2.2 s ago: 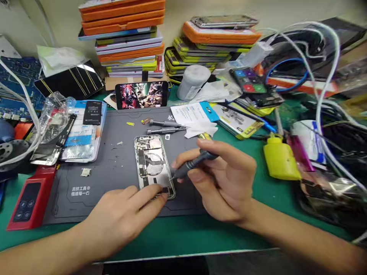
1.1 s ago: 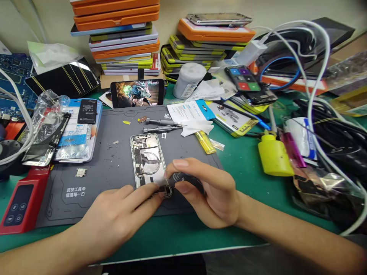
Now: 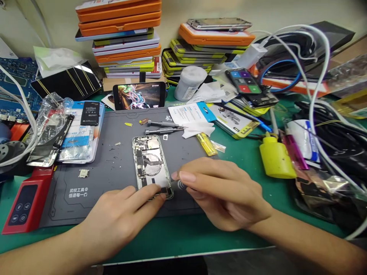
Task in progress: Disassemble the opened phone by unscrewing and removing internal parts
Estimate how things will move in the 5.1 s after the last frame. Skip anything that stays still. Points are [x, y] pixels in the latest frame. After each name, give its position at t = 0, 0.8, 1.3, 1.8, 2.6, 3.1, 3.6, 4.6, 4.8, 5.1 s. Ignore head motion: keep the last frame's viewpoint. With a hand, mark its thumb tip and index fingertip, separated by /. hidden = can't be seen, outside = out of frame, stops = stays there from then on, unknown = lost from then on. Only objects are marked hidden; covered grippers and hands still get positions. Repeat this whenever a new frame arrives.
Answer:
gray precision screwdriver: [179, 185] [181, 182] [180, 183] [176, 180] [143, 178] [131, 175] [130, 173] [167, 172] [166, 174] [167, 170]
left hand: [149, 209]/[163, 197] [149, 208]/[163, 196] [150, 207]/[163, 196] [151, 210]/[164, 196] [161, 217]/[162, 196] [156, 213]/[155, 206] [157, 213]/[163, 201] [162, 215]/[162, 203] [161, 214]/[162, 204] [161, 210]/[164, 200]
right hand: [192, 184]/[174, 173] [191, 181]/[178, 167] [187, 179]/[174, 169] [177, 180]/[167, 162] [162, 184]/[146, 190] [150, 184]/[139, 192] [147, 179]/[135, 187] [165, 173]/[157, 142] [165, 174]/[157, 142] [169, 170]/[160, 141]

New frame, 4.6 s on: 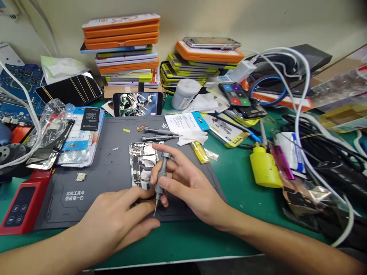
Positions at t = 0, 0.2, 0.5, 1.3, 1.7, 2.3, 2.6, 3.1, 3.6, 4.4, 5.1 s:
gray precision screwdriver: [161, 179] [160, 180] [161, 177] [162, 178] [161, 179] [161, 177] [160, 176] [164, 172] [162, 189] [144, 193] [149, 191]
left hand: [155, 220]/[156, 208] [154, 219]/[156, 210] [154, 215]/[158, 206] [157, 218]/[157, 208] [156, 220]/[157, 209] [154, 216]/[158, 209] [153, 216]/[158, 208] [154, 216]/[160, 205] [154, 220]/[151, 218] [153, 224]/[151, 220] [153, 219]/[158, 213]
right hand: [159, 180]/[153, 149] [159, 180]/[153, 150] [162, 177]/[156, 148] [161, 179]/[155, 151] [161, 180]/[155, 152] [160, 175]/[156, 149] [159, 176]/[154, 148] [165, 167]/[159, 143] [157, 198]/[168, 174] [157, 212]/[139, 183] [164, 199]/[141, 186]

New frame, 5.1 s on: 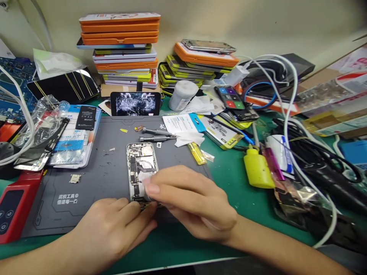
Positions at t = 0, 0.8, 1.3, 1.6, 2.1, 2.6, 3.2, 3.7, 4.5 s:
gray precision screwdriver: [149, 194] [179, 174] [163, 177] [164, 174] [162, 175] [176, 171] [161, 199] stops
left hand: [152, 222]/[156, 215] [148, 212]/[152, 209] [147, 211]/[150, 213] [147, 213]/[150, 211] [147, 211]/[150, 211] [140, 193]/[141, 210] [135, 192]/[117, 216] stops
right hand: [164, 202]/[141, 189] [175, 186]/[195, 146] [160, 189]/[168, 152] [162, 181]/[167, 148] [161, 184]/[164, 148] [170, 183]/[186, 146] [162, 205]/[158, 185] stops

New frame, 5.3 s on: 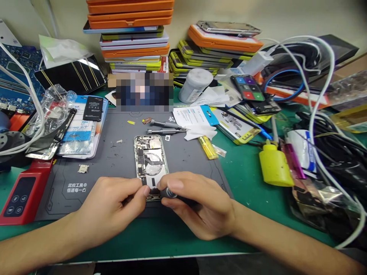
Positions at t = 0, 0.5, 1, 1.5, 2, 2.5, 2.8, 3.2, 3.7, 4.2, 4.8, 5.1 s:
gray precision screwdriver: [169, 192] [168, 193] [162, 199] [164, 196] [166, 196] [167, 196] [167, 194] [171, 189] [171, 189] [165, 197] [167, 196] [175, 187]
right hand: [172, 198]/[160, 184] [176, 199]/[160, 184] [178, 213]/[152, 206] [173, 207]/[156, 198] [186, 204]/[162, 191] [189, 201]/[163, 191] [175, 202]/[163, 183] [176, 195]/[169, 171] [175, 195]/[171, 172] [175, 209]/[156, 201] [178, 208]/[160, 194] [175, 194]/[172, 170]

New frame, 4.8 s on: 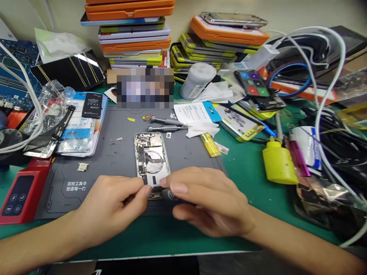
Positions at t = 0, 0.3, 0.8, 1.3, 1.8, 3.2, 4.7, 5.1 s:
gray precision screwdriver: [169, 195] [177, 186] [182, 167] [189, 158] [203, 144] [193, 148] [156, 167] [177, 147]
left hand: [146, 186]/[129, 207] [146, 184]/[130, 206] [142, 180]/[151, 193] [154, 194]/[160, 194] [161, 196]/[166, 187] [127, 163]/[128, 166] [120, 166]/[123, 164] [130, 174]/[137, 170]
right hand: [180, 207]/[161, 193] [176, 192]/[174, 168] [181, 179]/[185, 146] [195, 164]/[198, 129] [209, 143]/[214, 112] [201, 140]/[201, 117] [161, 171]/[160, 169] [188, 141]/[184, 121]

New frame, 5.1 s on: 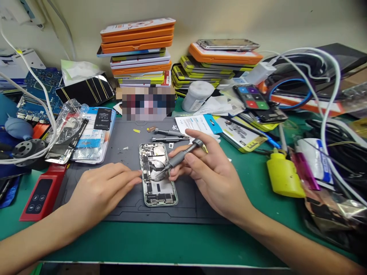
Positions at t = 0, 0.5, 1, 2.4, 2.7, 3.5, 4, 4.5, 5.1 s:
gray precision screwdriver: [179, 157] [173, 167] [172, 167] [186, 160] [195, 179] [172, 194] [170, 198] [171, 199] [175, 197]
left hand: [136, 180]/[142, 177] [153, 199]/[160, 199] [151, 197]/[160, 198] [146, 180]/[145, 207] [141, 178]/[123, 212] [150, 189]/[131, 215] [149, 187]/[130, 213] [148, 184]/[130, 212] [150, 186]/[141, 200]
right hand: [188, 152]/[185, 134] [174, 169]/[175, 142] [172, 172]/[172, 144] [186, 156]/[193, 130] [187, 188]/[201, 163] [171, 203]/[167, 178] [184, 203]/[168, 189] [191, 206]/[171, 196] [188, 196]/[170, 191]

